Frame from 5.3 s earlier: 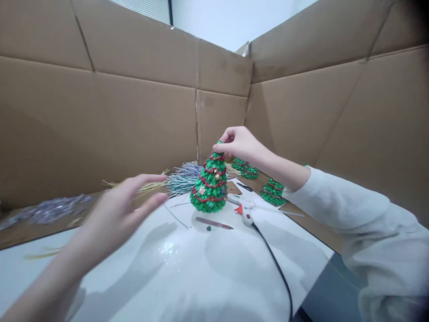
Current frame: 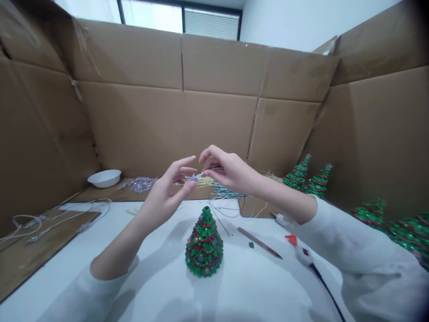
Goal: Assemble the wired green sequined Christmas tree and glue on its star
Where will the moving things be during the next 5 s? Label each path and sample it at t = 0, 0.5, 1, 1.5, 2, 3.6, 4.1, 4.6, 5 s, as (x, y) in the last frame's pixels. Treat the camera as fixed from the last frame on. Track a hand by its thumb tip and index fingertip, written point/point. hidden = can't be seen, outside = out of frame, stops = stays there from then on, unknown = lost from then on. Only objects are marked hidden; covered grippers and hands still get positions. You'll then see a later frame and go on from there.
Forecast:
clear star topper with wires: (195, 178) (182, 148) (189, 137) (216, 166) (213, 171) (218, 174) stops
left hand: (196, 183)/(196, 161) (151, 158)/(149, 150) (138, 161)/(135, 157) (187, 211)/(184, 213) (200, 215)/(197, 215) unknown
right hand: (206, 173)/(202, 166) (232, 158)/(233, 174) (234, 168)/(233, 178) (211, 177)/(207, 174) (206, 183)/(209, 182) (197, 186)/(198, 184) (201, 188)/(202, 188) (203, 187)/(203, 186) (203, 189)/(204, 191)

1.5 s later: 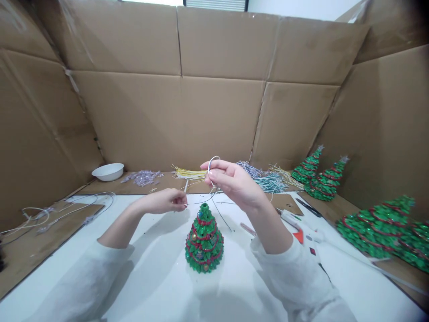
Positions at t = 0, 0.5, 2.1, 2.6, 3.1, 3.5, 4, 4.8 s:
green Christmas tree with red garland: (204, 241) (204, 241) (204, 241) (204, 241) (204, 241) (204, 241) (205, 240) (198, 220)
clear star topper with wires: (213, 160) (211, 166) (217, 169) (219, 168) (220, 166) (219, 167) (219, 170) (224, 183)
left hand: (186, 206)/(183, 209) (200, 210)/(197, 211) unknown
right hand: (207, 173)/(203, 170) (203, 179)/(206, 178) (193, 182)/(196, 180) (198, 184)/(199, 184) (199, 183)/(200, 182) (200, 186)/(202, 188) (208, 189)/(209, 192) (206, 211)/(209, 214)

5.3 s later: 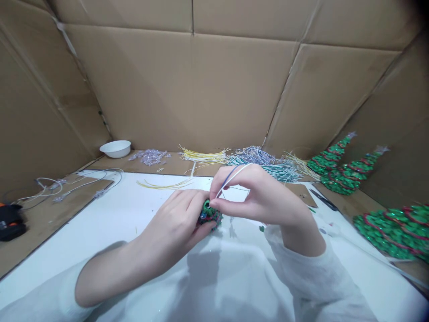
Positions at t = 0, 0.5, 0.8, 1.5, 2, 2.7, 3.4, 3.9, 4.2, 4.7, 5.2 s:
clear star topper with wires: (236, 171) (232, 172) (233, 173) (225, 161) (224, 161) (223, 161) (226, 161) (229, 159) (227, 156) (237, 144) (260, 140)
left hand: (210, 219)/(212, 209) (213, 220)/(210, 212) (213, 220)/(210, 209) (216, 210)/(213, 198) (217, 211)/(217, 190) (218, 210)/(217, 191) (216, 203)/(214, 182) (225, 162)/(225, 163) (220, 164)/(219, 168) (221, 169)/(217, 173) (216, 175)/(213, 175)
right hand: (212, 201)/(216, 209) (213, 198)/(212, 208) (211, 195)/(215, 207) (209, 182)/(210, 188) (211, 177)/(212, 184) (212, 178)/(213, 186) (211, 178)/(208, 188) (210, 182)/(218, 189) (213, 178)/(206, 175) (225, 143)/(222, 153) (243, 132)/(222, 137)

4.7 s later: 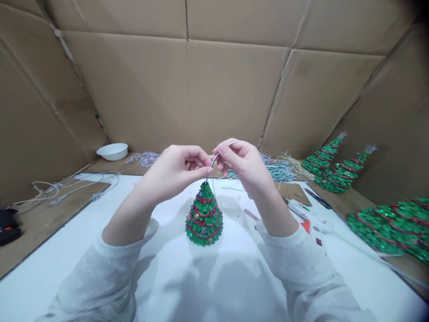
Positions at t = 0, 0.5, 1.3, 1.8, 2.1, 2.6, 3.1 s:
clear star topper with wires: (229, 145) (251, 141) (237, 168) (247, 149) (258, 149) (249, 185) (237, 151)
left hand: (215, 169)/(211, 174) (210, 175)/(207, 175) (220, 164)/(225, 157) (215, 168)/(213, 172) (211, 178)/(207, 178) (219, 168)/(224, 169) (217, 166)/(206, 169)
right hand: (217, 144)/(215, 154) (233, 134)/(215, 139) (207, 166)/(194, 172) (219, 163)/(213, 153) (216, 148)/(216, 164) (200, 175)/(205, 183) (212, 174)/(216, 167)

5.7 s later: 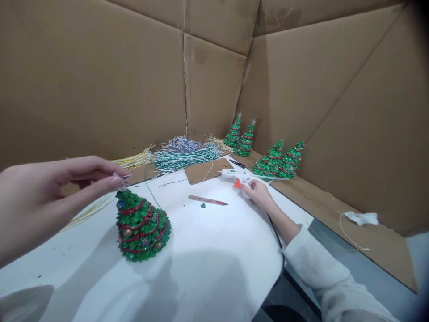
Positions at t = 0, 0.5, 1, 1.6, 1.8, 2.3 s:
white hot glue gun: (243, 180) (235, 167) (200, 173) (188, 186) stops
right hand: (240, 185)/(246, 191) (231, 180)/(232, 178) (204, 194)/(200, 189) (201, 198)/(187, 208) stops

